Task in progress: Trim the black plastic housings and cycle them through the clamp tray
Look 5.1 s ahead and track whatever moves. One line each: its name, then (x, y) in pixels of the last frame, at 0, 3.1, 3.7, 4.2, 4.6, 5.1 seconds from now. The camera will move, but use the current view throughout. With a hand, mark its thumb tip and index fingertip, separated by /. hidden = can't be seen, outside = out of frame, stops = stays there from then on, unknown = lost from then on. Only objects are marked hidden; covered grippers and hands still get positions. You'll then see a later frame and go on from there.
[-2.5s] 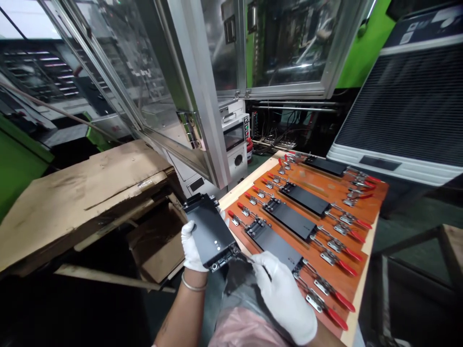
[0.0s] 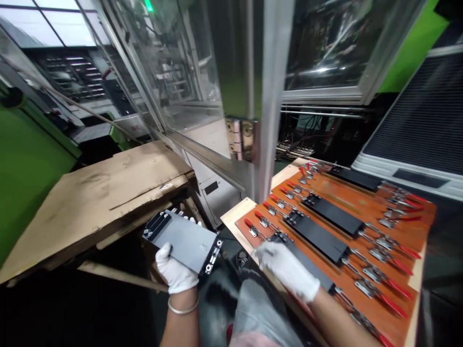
black plastic housing: (184, 241) (235, 239) (245, 234) (246, 234) (257, 244) (300, 277)
thin metal trimming tool: hidden (281, 276) (286, 271) (279, 278) (311, 271) (335, 293)
left hand: (168, 243)/(174, 219) (218, 231)/(222, 222) (232, 227)/(245, 218) (235, 226)/(240, 219) (244, 236)/(255, 227) (287, 245)/(286, 226)
right hand: (259, 256)/(257, 264) (299, 287)/(285, 290) (301, 280)/(287, 277) (292, 293)/(281, 284) (312, 284)/(300, 282) (316, 302)/(304, 273)

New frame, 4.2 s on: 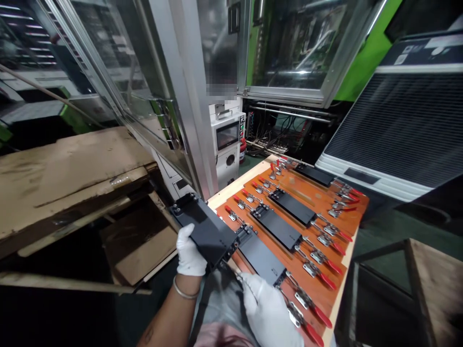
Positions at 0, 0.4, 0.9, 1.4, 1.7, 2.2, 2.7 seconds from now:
black plastic housing: (205, 231) (214, 241) (250, 271) (259, 274) (258, 274) (256, 269) (253, 267)
thin metal trimming tool: (234, 273) (262, 264) (281, 282) (290, 295) (287, 297) (280, 297) (277, 299)
left hand: (193, 223)/(200, 216) (203, 233)/(215, 224) (238, 242)/(243, 222) (244, 240)/(240, 216) (248, 234)/(245, 220) (253, 234)/(240, 217) (248, 228)/(240, 218)
right hand: (243, 286)/(236, 278) (261, 276)/(253, 275) (262, 293)/(258, 266) (271, 299)/(268, 271) (270, 300)/(269, 273) (264, 298)/(269, 272) (263, 295)/(268, 270)

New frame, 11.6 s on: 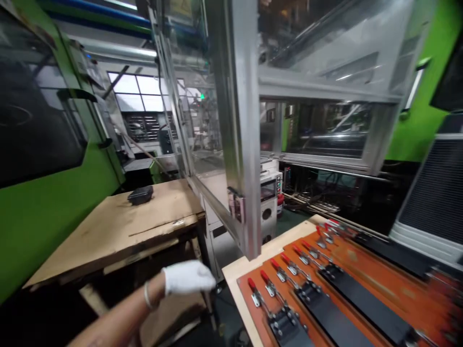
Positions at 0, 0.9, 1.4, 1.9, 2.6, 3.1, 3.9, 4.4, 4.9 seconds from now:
black plastic housing: (141, 195) (182, 216) (210, 231) outside hidden hidden hidden hidden hidden

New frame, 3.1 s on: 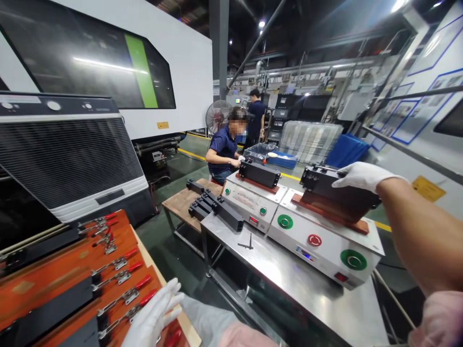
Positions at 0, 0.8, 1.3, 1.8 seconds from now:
thin metal trimming tool: hidden (355, 248) (363, 268) hidden
black plastic housing: (337, 192) (339, 202) stops
left hand: (170, 290)/(176, 281) (259, 254)/(255, 242) (290, 241)/(285, 221) (286, 298)/(282, 291)
right hand: (333, 184)/(336, 179) (348, 243)/(347, 244) (355, 259)/(351, 261) (287, 254)/(281, 248)

